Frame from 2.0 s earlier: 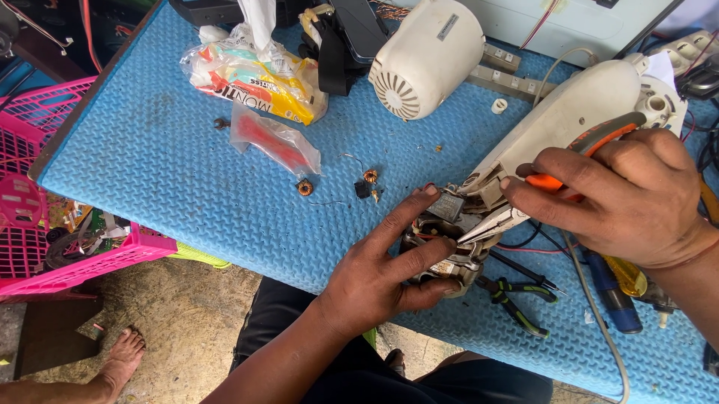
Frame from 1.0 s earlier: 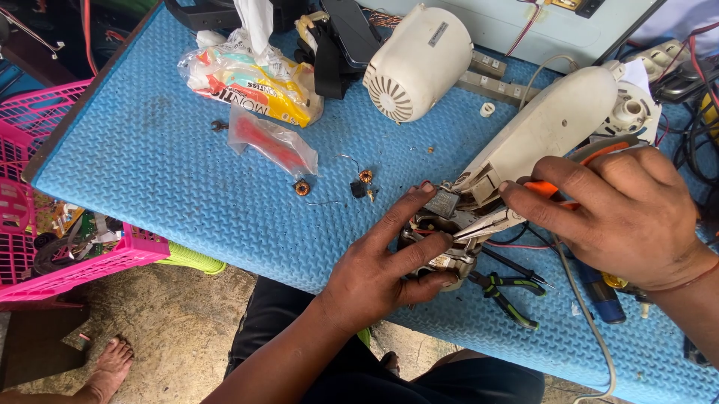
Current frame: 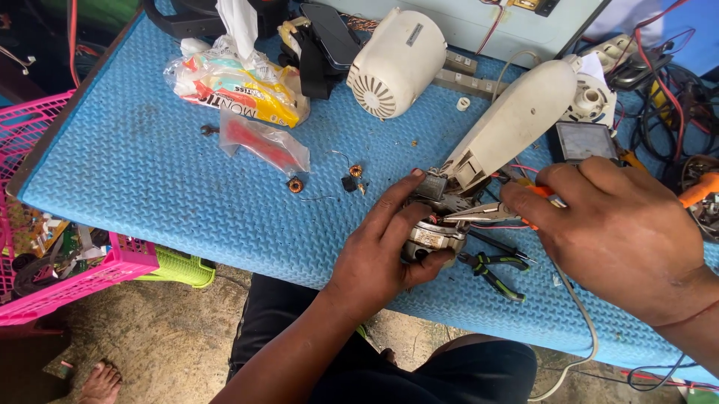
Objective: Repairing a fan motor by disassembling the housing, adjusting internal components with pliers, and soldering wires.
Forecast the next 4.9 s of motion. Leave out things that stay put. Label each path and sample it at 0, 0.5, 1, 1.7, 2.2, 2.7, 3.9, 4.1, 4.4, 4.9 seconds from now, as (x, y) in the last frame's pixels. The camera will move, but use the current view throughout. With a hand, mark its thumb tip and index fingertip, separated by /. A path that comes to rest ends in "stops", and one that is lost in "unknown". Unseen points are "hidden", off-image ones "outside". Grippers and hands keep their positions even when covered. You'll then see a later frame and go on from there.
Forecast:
orange-handled needle-nose pliers: (528, 204) (534, 228) (533, 237) (541, 230) (538, 214) (525, 199) (512, 179) (508, 174) (505, 170) (502, 167)
left hand: (448, 253)/(430, 208) (454, 257)/(450, 217) (453, 258)/(449, 224) (430, 232)/(435, 217) (433, 229)/(438, 220) (433, 225)/(440, 216) stops
right hand: (533, 229)/(509, 196) (561, 223)/(540, 229) (561, 246)/(534, 228) (553, 230)/(529, 204) (552, 209)/(515, 190) (536, 192)/(497, 177) (501, 181)/(479, 168) (502, 166)/(477, 162) (494, 159)/(472, 162) (490, 163)/(476, 164)

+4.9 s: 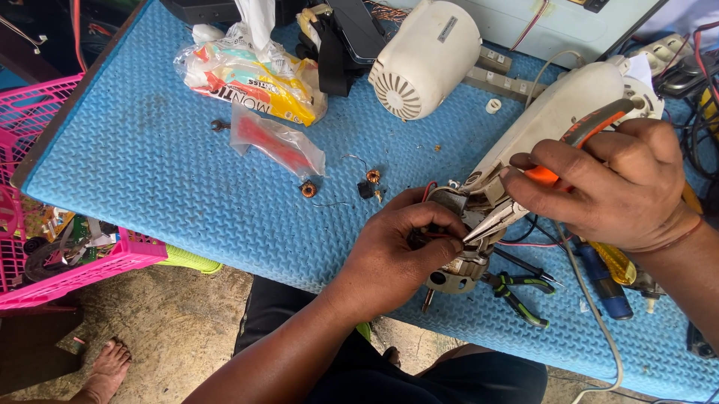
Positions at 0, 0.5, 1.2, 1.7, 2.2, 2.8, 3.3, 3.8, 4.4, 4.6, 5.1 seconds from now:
metal fan motor with white plastic neck: (455, 247) (456, 244) (460, 249) (474, 253) (476, 260) (483, 259) (507, 270) (496, 258) (494, 254) (494, 254) (479, 262)
orange-handled needle-nose pliers: (539, 185) (535, 185) (548, 192) (567, 211) (577, 225) (617, 232) (580, 305) (579, 325) (568, 316) (572, 317) (588, 304)
left hand: (454, 246)/(465, 240) (456, 245)/(466, 239) (461, 249)/(472, 245) (485, 283)/(488, 250) (486, 287)/(491, 256) (492, 293)/(481, 210) (513, 309)/(496, 206) (487, 275)/(511, 236) (481, 274)/(519, 242) (471, 277)/(519, 244) (454, 283)/(511, 257)
right hand: (526, 179)/(509, 180) (519, 182)/(506, 182) (532, 183)/(514, 183) (565, 213)/(535, 199) (570, 226)/(543, 206) (627, 231)/(582, 179) (539, 302)/(543, 256) (529, 316)/(541, 294) (522, 306)/(532, 285) (528, 306)/(536, 284) (563, 305)/(591, 280)

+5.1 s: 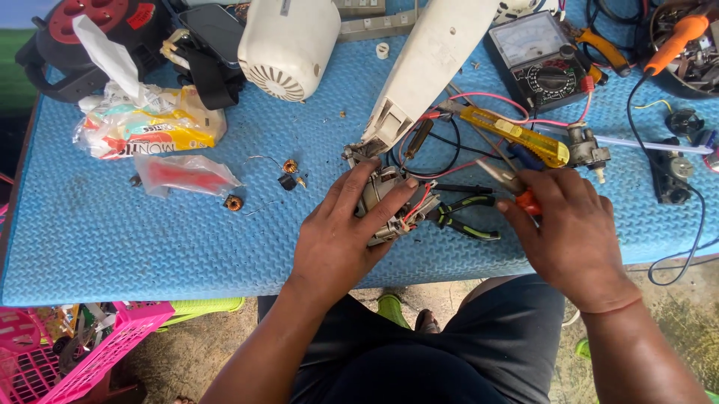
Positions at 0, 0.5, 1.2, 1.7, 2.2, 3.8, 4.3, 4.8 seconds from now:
orange-handled needle-nose pliers: (526, 200) (511, 196) stops
short piece of solder wire: (263, 209) (263, 209) (263, 209) (263, 209) (263, 209) hidden hidden (363, 275)
left hand: (390, 232)/(410, 188) (396, 245)/(426, 186) (476, 267)/(440, 188) (508, 304)/(472, 222) (472, 305)/(449, 226) (267, 212)/(262, 201) (254, 215)/(244, 212) (358, 285)/(349, 261)
right hand: (502, 211)/(521, 176) (495, 211)/(515, 169) (493, 318)/(498, 247) (493, 313)/(495, 279) (450, 335)/(466, 278) unknown

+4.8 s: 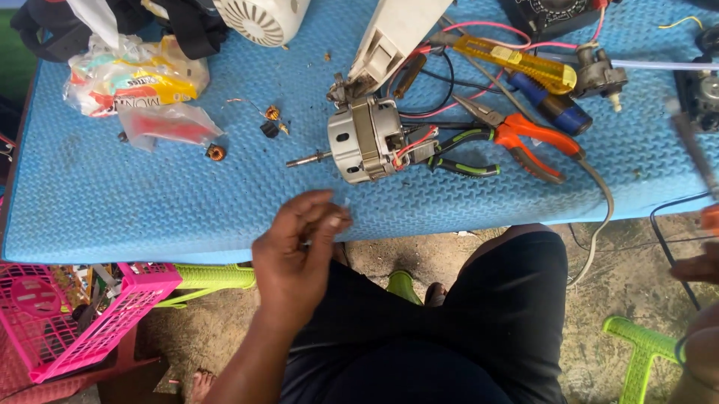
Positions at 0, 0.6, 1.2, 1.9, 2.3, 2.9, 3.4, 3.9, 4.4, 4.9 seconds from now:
orange soldering iron: hidden (533, 254) (579, 222) (567, 237) (522, 245) (483, 232) (471, 231) stops
short piece of solder wire: (343, 210) (404, 193) (506, 254) (512, 275) (407, 185) (398, 179) stops
left hand: (337, 220)/(326, 194) (397, 209)/(392, 190) (488, 271)/(471, 245) (494, 282)/(493, 279) (390, 199)/(388, 198) (391, 191)/(389, 189) stops

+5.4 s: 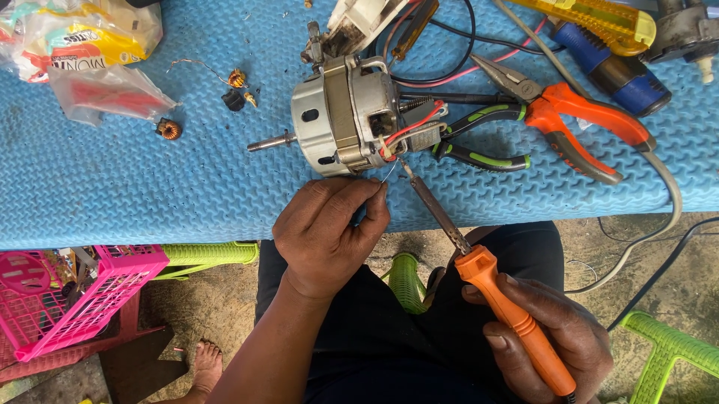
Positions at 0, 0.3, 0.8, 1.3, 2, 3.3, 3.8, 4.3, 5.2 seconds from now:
metal fan motor with white plastic neck: (345, 116) (345, 116) (345, 116) (345, 116) (345, 116) (366, 109) (366, 111) (358, 113) (366, 109)
orange soldering iron: (480, 270) (480, 270) (479, 270) (479, 270) (497, 278) hidden (667, 278) (666, 285) (660, 281)
short piece of solder wire: (389, 173) (388, 173) (389, 171) (391, 169) (380, 189) (340, 34) (330, 41) (351, 80) (357, 80)
left hand: (381, 188)/(378, 188) (380, 186)/(380, 188) (383, 186)/(379, 184) (386, 185)/(380, 181) (377, 197)/(369, 196) (337, 60)/(329, 54) (328, 66)/(324, 61) (349, 113)/(355, 111) (358, 101)/(352, 99)
right hand: (492, 330)/(511, 284) (490, 331)/(510, 283) (490, 332)/(510, 284) (488, 332)/(509, 283) (508, 339)/(527, 290) unknown

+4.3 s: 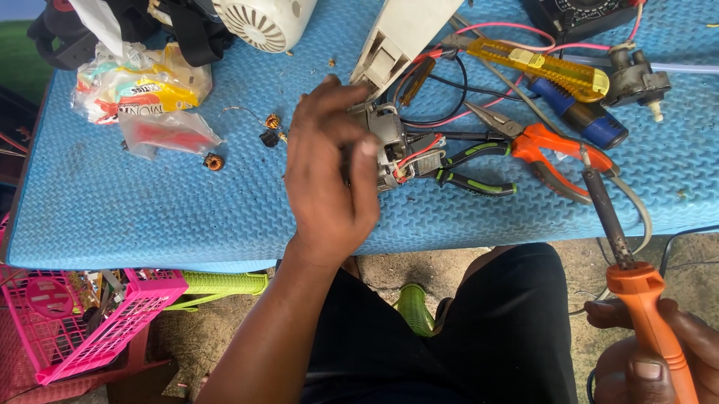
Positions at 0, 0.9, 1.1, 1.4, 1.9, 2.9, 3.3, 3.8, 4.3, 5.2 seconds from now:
metal fan motor with white plastic neck: (371, 148) (377, 145) (369, 140) (357, 130) (378, 124) (359, 147) (363, 153) stops
orange soldering iron: (637, 290) (630, 286) (631, 293) (627, 293) (593, 288) (507, 288) (508, 283) (499, 294) (498, 291) (479, 281)
short piece of solder wire: (367, 123) (371, 124) (354, 105) (315, 71) (363, 53) (340, 113) (359, 130) (347, 181) (397, 209) (392, 199)
left hand: (366, 147)/(370, 146) (372, 138)/(367, 137) (352, 120)/(352, 115) (318, 90)/(313, 95) (363, 75)/(349, 73) (340, 132)/(340, 121) (359, 147)/(356, 145) (350, 189)/(344, 191) (390, 227)/(386, 215) (393, 216)/(386, 212)
right hand: (655, 356)/(661, 298) (640, 356)/(654, 294) (640, 361)/(653, 302) (634, 363)/(645, 303) (608, 357)/(617, 297) (523, 339)/(536, 296) (525, 330)/(531, 289) (520, 341)/(525, 302) (518, 336)/(522, 297) (500, 327)/(502, 288)

